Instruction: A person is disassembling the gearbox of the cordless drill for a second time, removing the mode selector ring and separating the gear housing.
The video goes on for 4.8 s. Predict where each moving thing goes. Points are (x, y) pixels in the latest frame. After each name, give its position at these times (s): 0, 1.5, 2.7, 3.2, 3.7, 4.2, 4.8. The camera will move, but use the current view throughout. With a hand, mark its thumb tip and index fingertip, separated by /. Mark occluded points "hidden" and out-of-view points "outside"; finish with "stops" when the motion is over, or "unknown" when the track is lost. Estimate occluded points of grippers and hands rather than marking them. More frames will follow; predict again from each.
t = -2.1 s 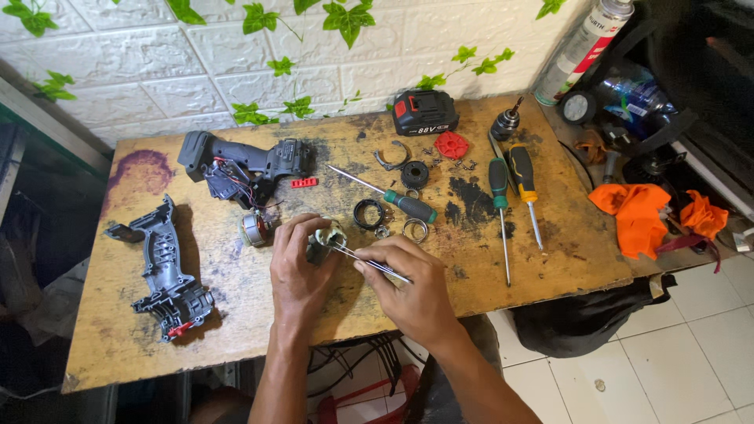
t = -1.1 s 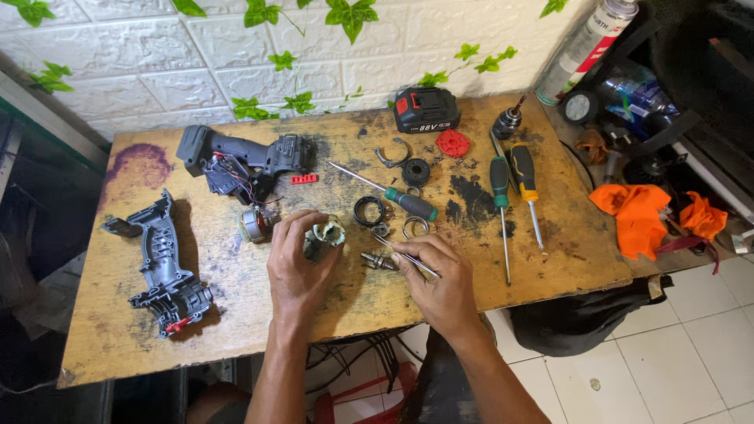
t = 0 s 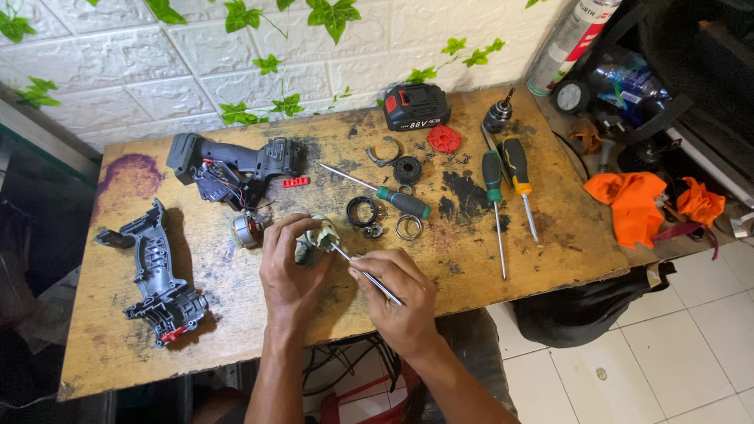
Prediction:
metal tweezers: (370, 277) (364, 267) (362, 270) (362, 270) (363, 269) (364, 270) (434, 202)
right hand: (352, 272)/(350, 263) (347, 263)/(345, 250) (344, 267)/(342, 252) (344, 265)/(342, 253) (345, 264)/(343, 249) (345, 264)/(344, 251) (451, 226)/(430, 192)

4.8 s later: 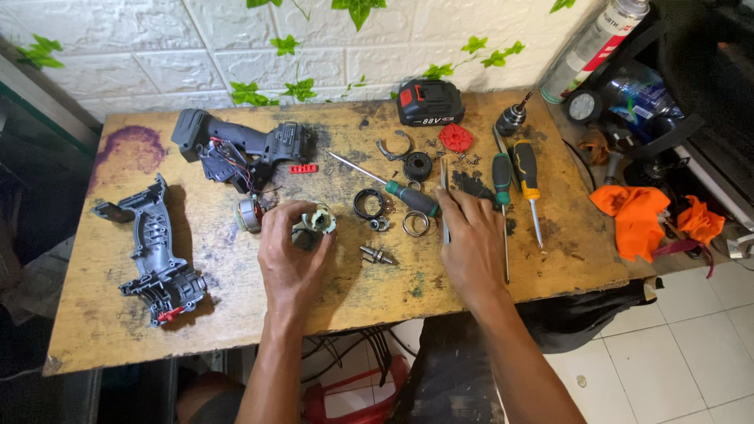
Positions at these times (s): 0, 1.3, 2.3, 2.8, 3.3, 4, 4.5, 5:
steel spindle shaft: (377, 254) (365, 247) (358, 247) (325, 224) (323, 225) (323, 225) (327, 225) (330, 222)
left hand: (329, 229)/(313, 212) (331, 233)/(319, 208) (330, 238)/(319, 211) (331, 239)/(322, 210) (331, 238)/(323, 210) stops
right hand: (458, 226)/(440, 190) (370, 251)/(368, 245) (378, 254)/(368, 243) (339, 223)/(326, 218) (332, 223)/(324, 218) (332, 226)/(327, 221) (338, 228)/(328, 220) (341, 224)/(331, 217)

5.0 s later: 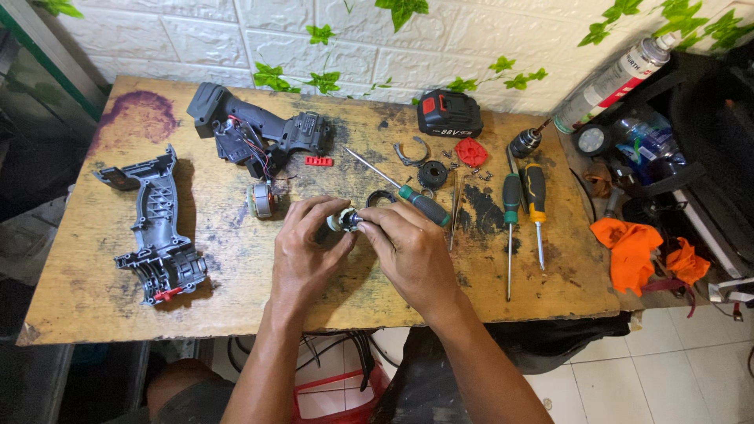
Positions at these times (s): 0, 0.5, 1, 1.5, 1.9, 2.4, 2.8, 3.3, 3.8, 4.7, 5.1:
pale plastic gear housing: (343, 220) (342, 220) (341, 220) (342, 220) (341, 221) (346, 228) (350, 230) stops
steel spindle shaft: (356, 219) (354, 218) (350, 218) (347, 216) (343, 216) (354, 225) (360, 230) (381, 240) (374, 248) (389, 246) (376, 239)
left hand: (353, 231)/(348, 202) (354, 232)/(350, 205) (351, 231)/(349, 203) (350, 235)/(346, 204) (349, 236)/(345, 208) (353, 242)/(352, 214) (354, 245)/(354, 217) stops
right hand: (365, 222)/(356, 215) (362, 221)/(355, 213) (356, 218)/(350, 212) (352, 213)/(345, 208) (354, 212)/(340, 207) (362, 226)/(356, 222) (366, 236)/(360, 230) (401, 251)/(394, 242) (383, 264)/(387, 250) (400, 262)/(407, 247) (389, 245)/(389, 235)

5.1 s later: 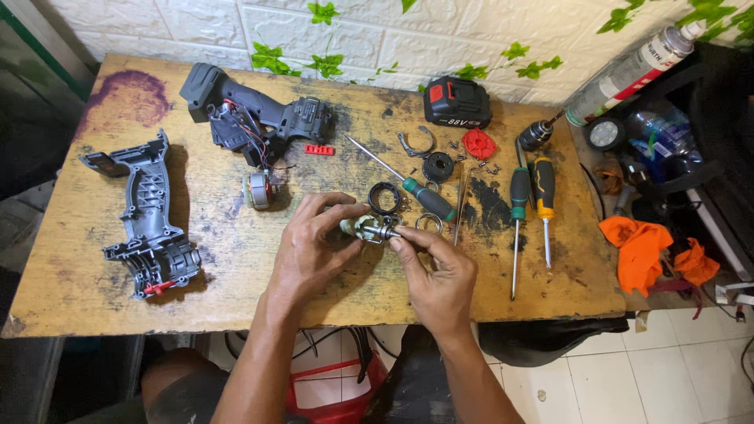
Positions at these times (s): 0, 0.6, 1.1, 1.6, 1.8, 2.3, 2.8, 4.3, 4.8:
steel spindle shaft: (384, 233) (380, 231) (377, 229) (378, 229) (378, 230) (375, 234) (372, 231) stops
right hand: (398, 241)/(398, 230) (391, 238)/(389, 229) (388, 236)/(386, 226) (386, 234)/(389, 225) (391, 237)/(394, 228) (382, 240)/(384, 235) (379, 236)/(384, 231) (378, 237)/(380, 228) (378, 232)/(380, 222)

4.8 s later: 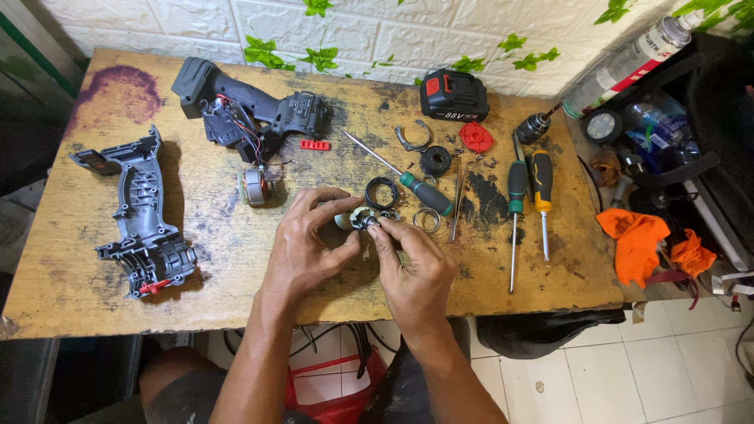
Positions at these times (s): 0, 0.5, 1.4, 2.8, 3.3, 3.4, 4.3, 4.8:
pale plastic gear housing: (356, 219) (355, 215) (341, 204) (343, 210) (345, 212) stops
steel spindle shaft: (370, 223) (370, 218) (342, 189) (359, 204) (362, 207) (365, 207) (370, 213) (369, 214)
left hand: (356, 238)/(361, 205) (359, 232)/(362, 201) (346, 218)/(340, 188) (352, 228)/(348, 194) (351, 230)/(355, 196) (349, 227)/(350, 191) (349, 232)/(352, 199) (353, 229)/(354, 205)
right hand: (378, 226)/(380, 215) (375, 219)/(375, 213) (344, 190)/(346, 184) (370, 214)/(366, 200) (369, 209)/(366, 202) (373, 210)/(370, 200) (376, 212)/(371, 205) (375, 214)/(370, 207)

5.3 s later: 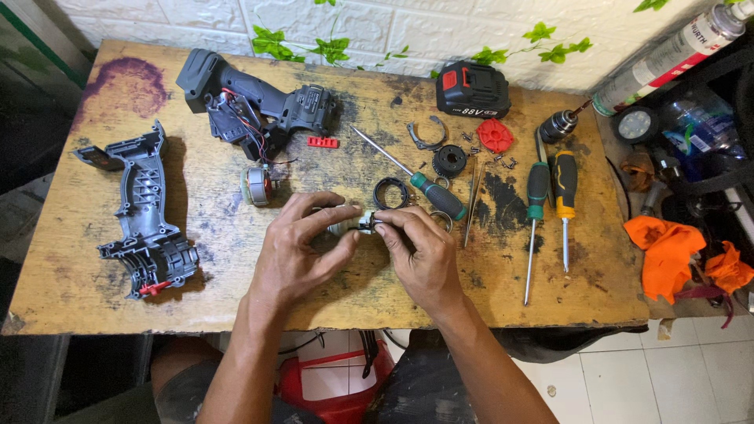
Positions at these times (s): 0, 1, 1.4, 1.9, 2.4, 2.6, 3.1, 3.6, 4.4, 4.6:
pale plastic gear housing: (355, 221) (359, 224) (365, 226) (357, 228) (349, 234) (349, 231) (345, 230) (346, 230) (345, 237) (339, 236)
steel spindle shaft: (375, 220) (374, 224) (372, 224) (373, 227) (369, 231) (371, 228) (366, 227) (365, 229) (357, 239) (349, 239)
left hand: (359, 234)/(361, 216) (353, 239)/(360, 224) (358, 239)/(360, 222) (337, 234)/(333, 236) (345, 252)/(357, 219) (350, 249)/(354, 213) (346, 251)/(343, 222) (348, 250)/(345, 235) (337, 254)/(357, 218) (338, 251)/(354, 220)
right hand: (381, 223)/(375, 216) (380, 226)/(371, 222) (381, 226)/(370, 221) (379, 230)/(371, 225) (378, 231)/(370, 226) (377, 230)/(371, 219) (375, 228)/(370, 219) (372, 230)/(369, 224) (360, 245)/(359, 231) (354, 245)/(349, 235)

